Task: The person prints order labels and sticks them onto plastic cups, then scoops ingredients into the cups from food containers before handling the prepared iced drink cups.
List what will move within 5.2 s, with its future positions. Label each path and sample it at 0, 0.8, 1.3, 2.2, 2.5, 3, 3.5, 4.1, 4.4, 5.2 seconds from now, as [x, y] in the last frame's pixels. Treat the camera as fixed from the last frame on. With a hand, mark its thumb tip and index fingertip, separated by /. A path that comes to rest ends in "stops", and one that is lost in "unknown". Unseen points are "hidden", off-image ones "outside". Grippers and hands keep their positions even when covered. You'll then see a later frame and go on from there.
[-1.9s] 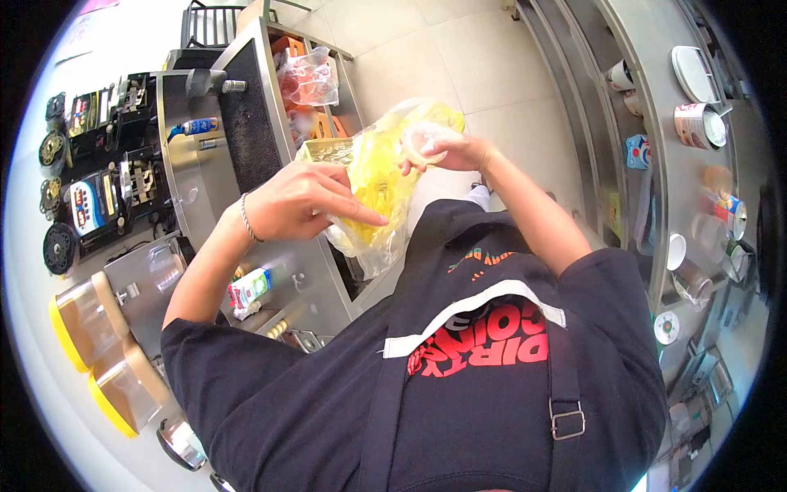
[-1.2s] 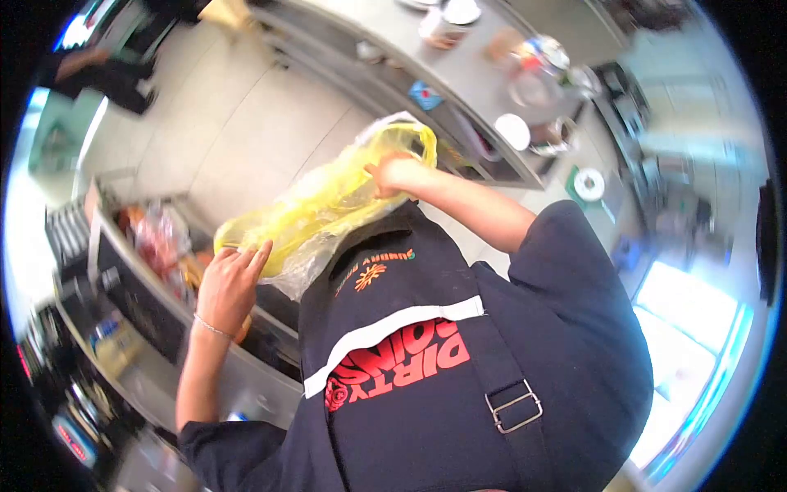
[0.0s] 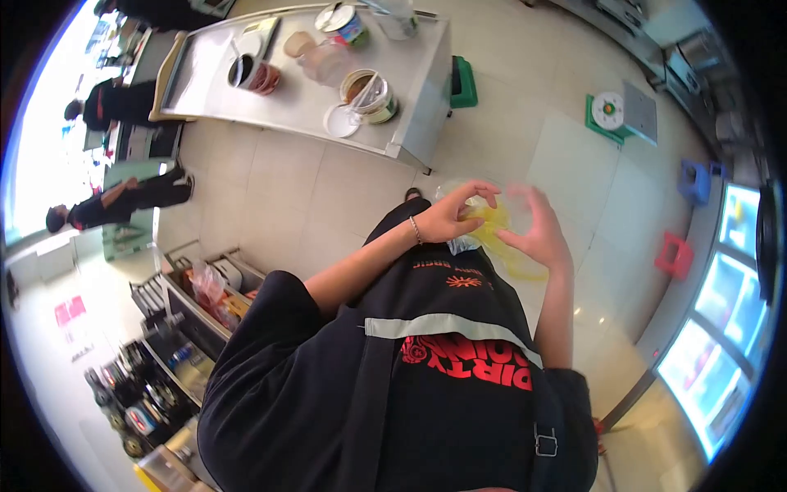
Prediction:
yellow plastic bag: [494, 231] [468, 96] [455, 72] [453, 72] [454, 76] [457, 58] [445, 71] [449, 73] [447, 75] [442, 78]
left hand: [479, 222]/[493, 193] [421, 60]/[417, 61] [411, 44]/[406, 43] [396, 45]/[391, 45] [395, 49]/[379, 46] [437, 46]/[423, 35] [403, 51]/[395, 59] [378, 22]/[381, 21] [371, 32]/[371, 37] [369, 34]/[370, 41]
right hand: [505, 213]/[510, 199] [451, 51]/[448, 51] [401, 13]/outside [406, 16]/outside [405, 23]/outside [414, 32]/outside [413, 14]/outside [419, 13]/outside [411, 23]/outside [406, 23]/outside

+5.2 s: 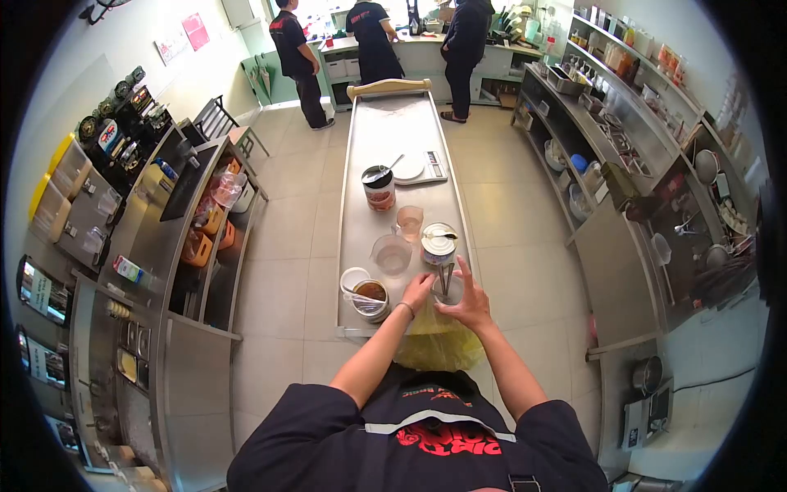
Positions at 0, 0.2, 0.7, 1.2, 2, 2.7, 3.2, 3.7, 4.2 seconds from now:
yellow plastic bag: [438, 339] [438, 341] [448, 335] [436, 339] [432, 355] [432, 355] hidden hidden hidden
left hand: [434, 274]/[434, 274] [427, 277]/[426, 278] [422, 332]/[422, 319] [439, 384]/[442, 375] [424, 409]/[427, 390] [551, 309]/[543, 313] [555, 252]/[548, 260] [553, 176]/[544, 180] [533, 122]/[532, 128]
right hand: [439, 305]/[462, 257] [436, 304]/[461, 254] [500, 323]/[505, 318] [468, 361]/[478, 351] [511, 370]/[521, 337] [592, 344]/[588, 353] [610, 248]/[611, 250] [584, 191]/[582, 199] [564, 134]/[563, 136]

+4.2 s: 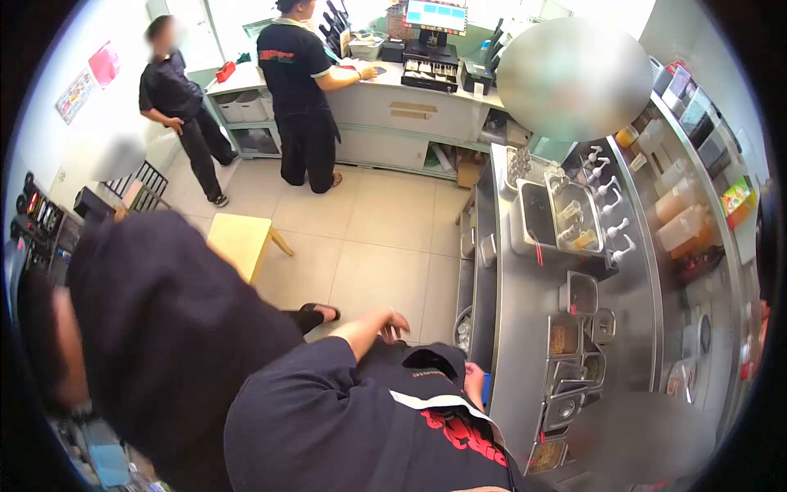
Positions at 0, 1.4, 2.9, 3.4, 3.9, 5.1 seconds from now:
left hand: [406, 331]/[404, 335] [356, 22]/[355, 23] [350, 30]/[350, 31] [390, 35]/[392, 35] [413, 92]/[406, 81] [416, 96]/[406, 87]
right hand: [463, 366]/[459, 367] [485, 29]/[489, 25] [419, 38]/[418, 32] outside [425, 32]/[423, 32] [463, 138]/[464, 144]

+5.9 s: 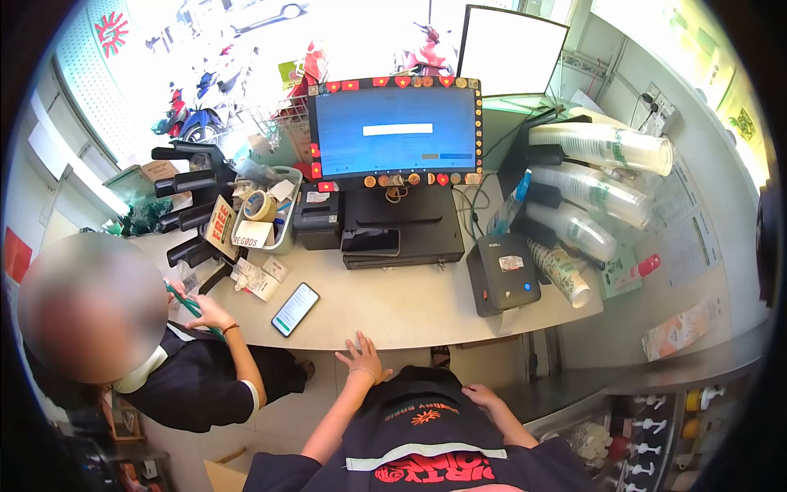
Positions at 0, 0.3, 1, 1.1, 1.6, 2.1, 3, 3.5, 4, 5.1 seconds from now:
white order label: hidden hidden hidden hidden hidden hidden hidden [512, 337] [519, 324] [539, 287]
left hand: [391, 370]/[366, 338] [387, 375]/[365, 339] [374, 315]/[365, 299] [373, 306]/[363, 289] [372, 306]/[363, 288] [376, 309]/[364, 288] [374, 312]/[366, 293] [429, 345]/[430, 329] [515, 334]/[514, 329] [516, 323]/[515, 320]
right hand: [462, 388]/[462, 386] [417, 323]/[426, 328] [443, 325]/[440, 305] [452, 317]/[453, 298] [448, 318]/[448, 301] [453, 318]/[451, 302] [495, 319]/[499, 308] [516, 346]/[526, 321] [524, 327]/[523, 316] [537, 323]/[539, 296]

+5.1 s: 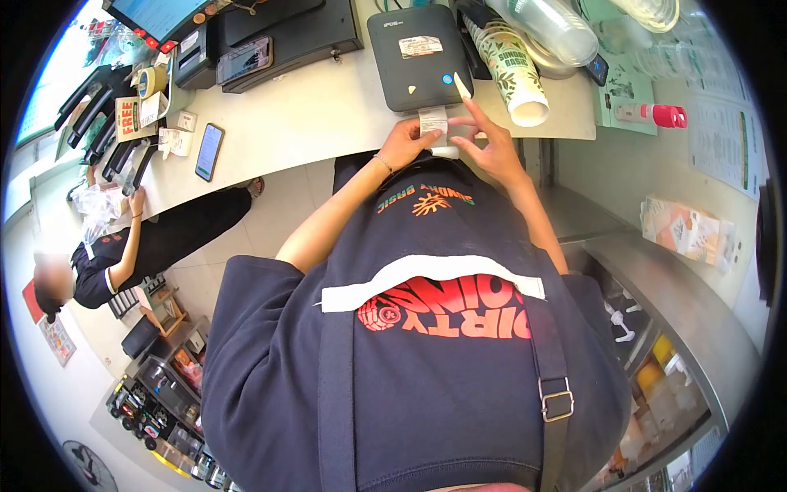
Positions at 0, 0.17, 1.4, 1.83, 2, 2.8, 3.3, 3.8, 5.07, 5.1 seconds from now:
white order label: [462, 86] [449, 80] [686, 77] [597, 277] [694, 179] [373, 137] [388, 363] [503, 399] [536, 413] [535, 413]
white order label: [433, 122] [433, 119] hidden hidden [532, 171] [324, 186] [326, 262] [429, 352] [494, 437] [493, 439]
clear plastic cup: hidden hidden [568, 27] [526, 98] [487, 67] [267, 190] [269, 256] [410, 385] [505, 450] [504, 451]
left hand: [439, 133]/[442, 127] [440, 131]/[444, 125] [516, 54]/outside [504, 87]/[549, 92] [448, 67]/[495, 33] [253, 241]/[283, 121] [264, 310]/[278, 196] [381, 405]/[453, 362] [496, 465]/[520, 433] [494, 466]/[518, 434]
right hand: [458, 140]/[460, 100] [449, 132]/[452, 89] [566, 49]/[681, 74] [508, 199]/[601, 180] [531, 214]/[680, 195] [280, 254]/[434, 155] [263, 319]/[416, 323] [442, 407]/[505, 379] [522, 413]/[533, 416] [521, 412]/[532, 416]

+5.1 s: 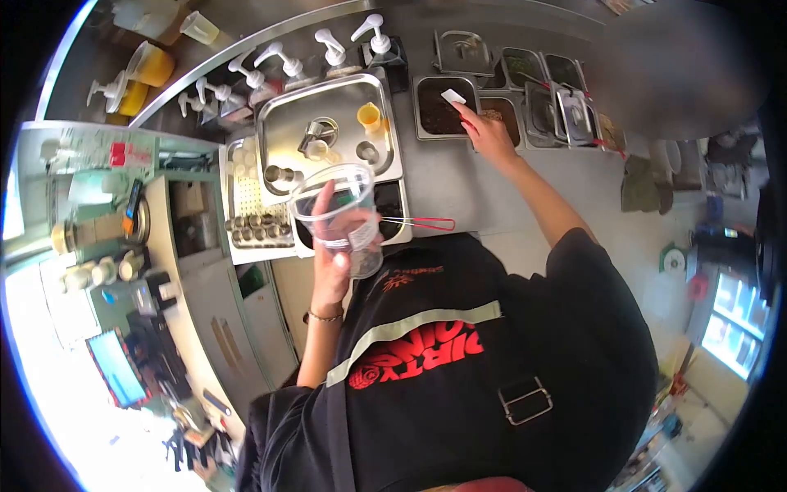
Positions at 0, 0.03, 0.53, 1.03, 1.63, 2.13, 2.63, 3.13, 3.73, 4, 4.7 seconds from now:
white order label: [453, 97] [456, 97] [475, 85] [476, 70] [495, 38] [534, 53] [551, 56] [522, 261] [442, 436] [420, 468] [468, 480]
white order label: [363, 235] [382, 232] [527, 183] [488, 176] [466, 133] hidden hidden hidden hidden hidden hidden
clear plastic cup: [343, 219] [367, 212] [550, 168] [505, 161] [481, 122] [478, 100] [489, 126] [491, 356] [558, 490] [572, 473] [574, 486]
red-handled metal ladle: hidden hidden [479, 109] [468, 111] [475, 87] [506, 88] [484, 87] hidden hidden hidden [569, 455]
left hand: [344, 257]/[326, 184] [367, 255]/[338, 182] [538, 211]/[491, 175] [497, 186]/[461, 164] [474, 145]/[440, 128] [480, 113]/[434, 99] [485, 123]/[439, 119] [504, 295]/[436, 315] [541, 477]/[551, 482] [561, 465]/[569, 466] [548, 479]/[557, 480]
right hand: [465, 124]/[458, 101] [465, 126]/[458, 103] [485, 108]/[480, 86] [485, 94]/[479, 73] [505, 69]/[500, 42] [541, 96]/[542, 66] [554, 89]/[550, 62] [474, 112]/[475, 83] [401, 373]/[377, 350] [429, 466]/[417, 466] [482, 473]/[472, 480]

